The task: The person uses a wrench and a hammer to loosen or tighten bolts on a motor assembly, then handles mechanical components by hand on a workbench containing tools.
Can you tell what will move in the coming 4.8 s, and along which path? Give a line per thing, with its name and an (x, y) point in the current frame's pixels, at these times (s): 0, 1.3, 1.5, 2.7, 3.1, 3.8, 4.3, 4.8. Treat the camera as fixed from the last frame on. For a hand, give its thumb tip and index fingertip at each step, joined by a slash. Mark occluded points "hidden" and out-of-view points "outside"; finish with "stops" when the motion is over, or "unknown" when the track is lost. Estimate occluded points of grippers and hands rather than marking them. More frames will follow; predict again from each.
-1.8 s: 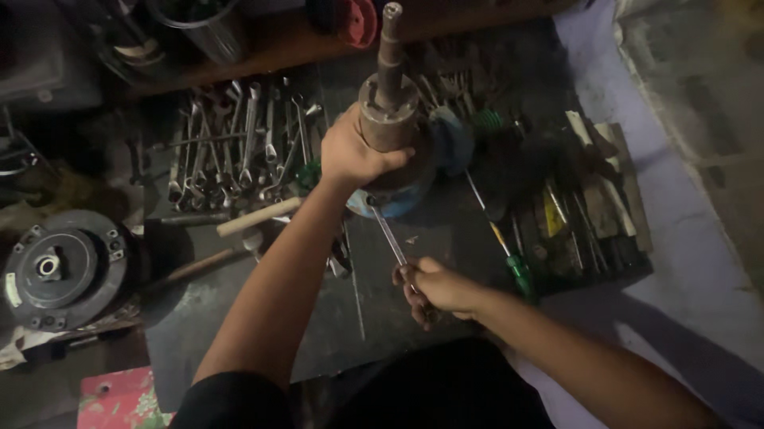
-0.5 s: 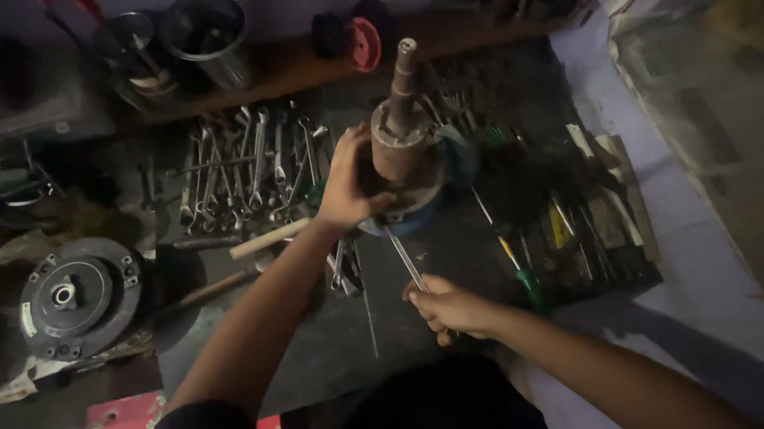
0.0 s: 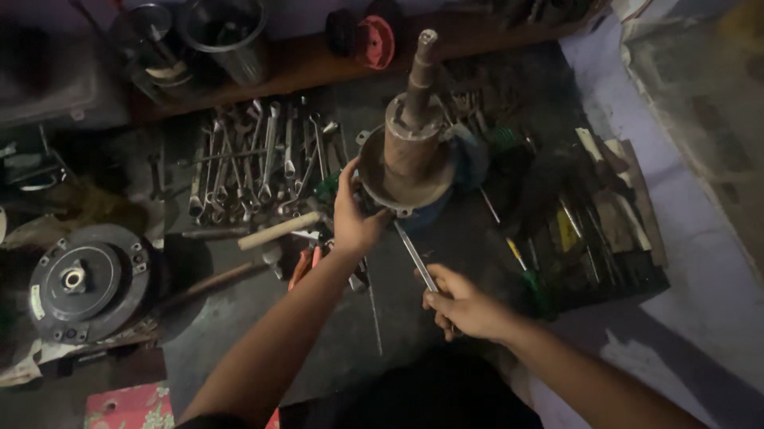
long silver ring wrench: (420, 265) (425, 292) (425, 295) (423, 274) (421, 268) (422, 272) (421, 269) (419, 264)
small hammer with pale handle: (261, 236) (247, 208) (276, 219) (434, 293) (440, 314) (393, 368) (409, 326) (413, 302)
left hand: (395, 212)/(356, 156) (367, 206)/(356, 184) (343, 203)/(350, 181) (390, 211)/(360, 183) stops
right hand: (427, 296)/(416, 274) (262, 210)/(262, 193) (325, 206)/(340, 198) (452, 320)/(443, 295) (459, 330)/(449, 301) (441, 368)/(435, 343) (445, 344)/(437, 318) (452, 301)/(432, 290)

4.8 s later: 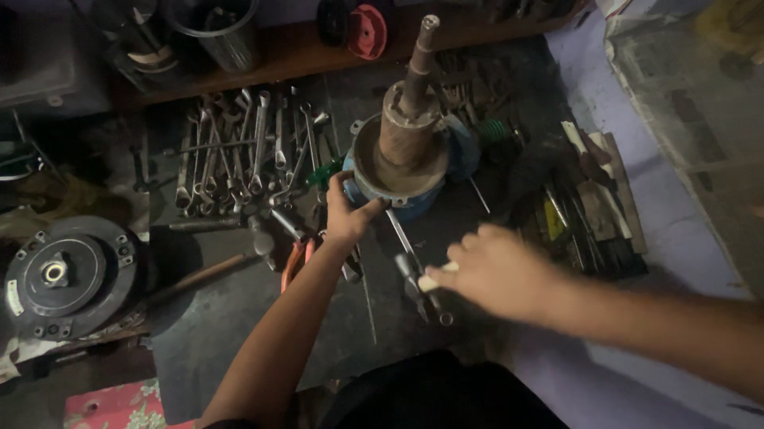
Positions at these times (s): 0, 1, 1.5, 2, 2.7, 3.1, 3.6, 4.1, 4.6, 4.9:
long silver ring wrench: (413, 256) (432, 227) (435, 237) (430, 214) (436, 203) stops
small hammer with pale handle: (434, 279) (516, 224) (523, 225) (559, 235) (559, 235) (559, 235) (511, 235) (525, 248) (509, 269) (519, 267)
blue motor assembly with upright shaft: (403, 154) (402, 154) (396, 156) (393, 154) (391, 153) (389, 153) (390, 153) (388, 153) (389, 156) (384, 153)
left hand: (383, 201)/(350, 174) (381, 203)/(349, 173) (378, 203)/(345, 174) (374, 201)/(346, 172) (377, 201)/(336, 170) (375, 203)/(335, 175) (375, 203)/(335, 175) (374, 203)/(335, 176) (373, 204)/(338, 174) (367, 203)/(334, 174)
right hand: (450, 289)/(429, 279) (515, 239)/(497, 236) (498, 226)/(485, 213) (447, 228)/(446, 222) (452, 204)/(459, 202) (478, 184)/(473, 184) (502, 247)/(503, 229) (512, 247)/(488, 234) (508, 256)/(481, 250) (506, 263)/(477, 258)

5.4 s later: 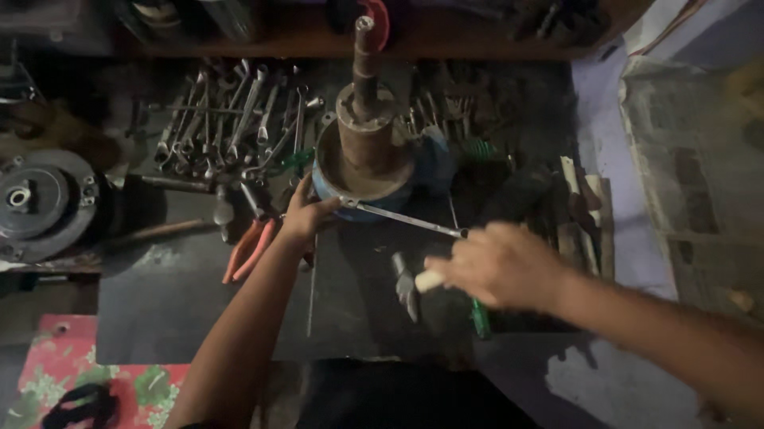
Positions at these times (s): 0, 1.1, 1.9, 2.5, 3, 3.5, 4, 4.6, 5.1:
small hammer with pale handle: (431, 279) (393, 234) (432, 265) (444, 262) stops
left hand: (337, 200)/(316, 172) (339, 200)/(319, 174) (340, 199)/(323, 173) (340, 195)/(323, 169) (335, 158)/(314, 98) (381, 168)/(360, 110) (388, 160)/(368, 125) (384, 163)/(368, 131) (323, 159)/(307, 135)
right hand: (456, 277)/(433, 260) (448, 261)/(442, 242) (454, 274)/(443, 263) (404, 220)/(406, 228) (407, 216)/(414, 216) (402, 213)/(411, 211) (407, 214)/(420, 220) (411, 217)/(428, 219) (411, 201)/(426, 212)

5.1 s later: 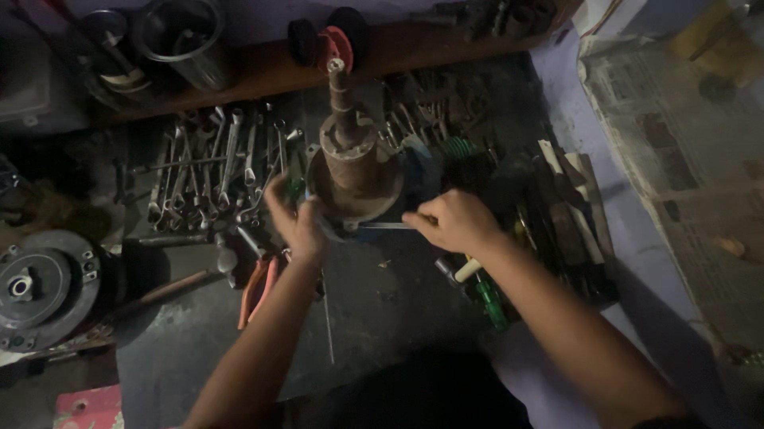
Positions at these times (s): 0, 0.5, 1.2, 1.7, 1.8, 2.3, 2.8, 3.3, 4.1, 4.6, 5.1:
left hand: (312, 193)/(292, 173) (339, 230)/(312, 201) (302, 203)/(307, 202) (305, 199)/(310, 203) (304, 199)/(307, 200) (304, 198)/(310, 197) (300, 191)/(297, 187) (377, 167)/(364, 125) (370, 180)/(364, 135) (320, 163)/(324, 111) (343, 136)/(327, 135)
right hand: (406, 217)/(422, 224) (409, 195)/(437, 210) (434, 178)/(431, 200) (440, 200)/(441, 204) (424, 206)/(430, 200) (464, 194)/(455, 181) (452, 190)/(438, 190) (486, 178)/(466, 186) (454, 183)/(452, 201) (496, 166)/(478, 182) (490, 170)/(474, 185)

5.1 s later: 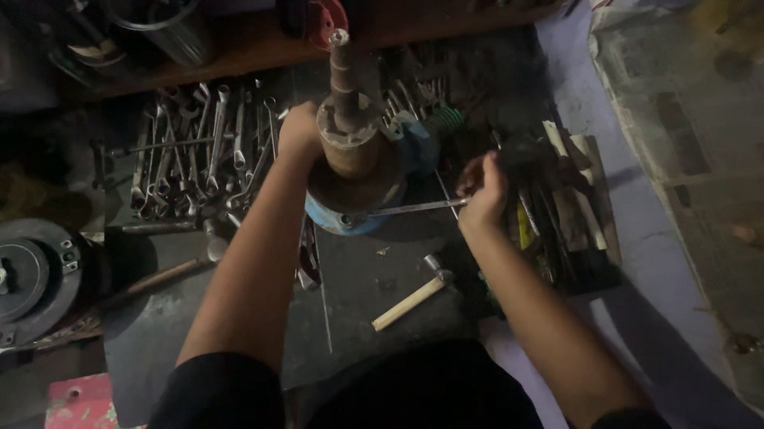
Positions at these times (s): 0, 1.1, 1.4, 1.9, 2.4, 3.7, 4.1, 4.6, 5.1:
long silver ring wrench: (408, 209) (405, 208) (415, 201) (414, 207) (414, 207) (415, 210) (411, 211) (407, 209) (406, 182)
small hammer with pale handle: (413, 300) (413, 300) (413, 300) (440, 309) (438, 282) (447, 313) (442, 293) (451, 228) (453, 199)
left hand: (340, 117)/(323, 116) (343, 219)/(290, 170) (340, 213)/(290, 172) (338, 216)/(290, 175) (340, 215)/(295, 176) stops
right hand: (496, 156)/(477, 172) (432, 172)/(431, 172) (436, 234)/(429, 205) (416, 303)/(432, 296) (457, 295)/(447, 274) (473, 315)/(470, 294) (487, 286)/(455, 280) (486, 250)/(458, 232) (478, 227)/(464, 195)

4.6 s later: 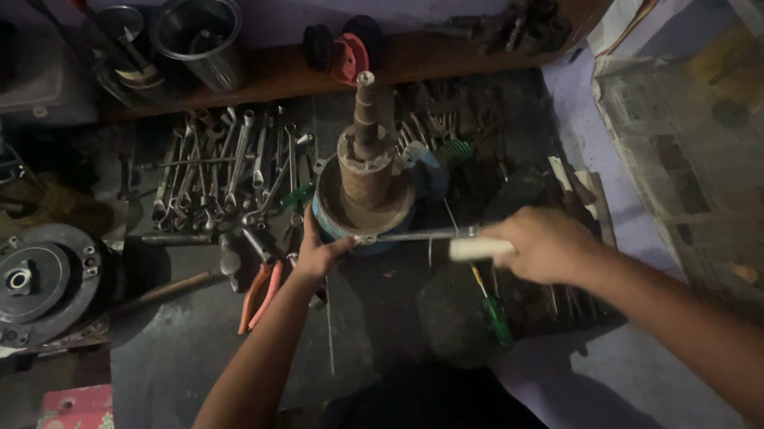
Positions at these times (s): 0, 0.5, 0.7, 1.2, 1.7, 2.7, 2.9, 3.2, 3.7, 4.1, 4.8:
long silver ring wrench: (420, 235) (420, 209) (419, 206) (420, 205) (416, 214) (416, 232) (419, 244) (420, 248) (416, 238) (422, 239) (428, 239)
small hammer with pale handle: (475, 249) (478, 222) (474, 267) (482, 319) (482, 319) (482, 319) (482, 319) (482, 319) (482, 319) (482, 319) (475, 319)
right hand: (501, 277)/(473, 258) (493, 254)/(480, 223) (500, 281)/(474, 255) (442, 241)/(445, 216) (438, 211)/(439, 199) (439, 230)/(445, 225) (444, 246)/(445, 243) (443, 251)/(446, 251) (437, 234)/(440, 232) (451, 210)/(448, 220) (491, 317)/(486, 305)

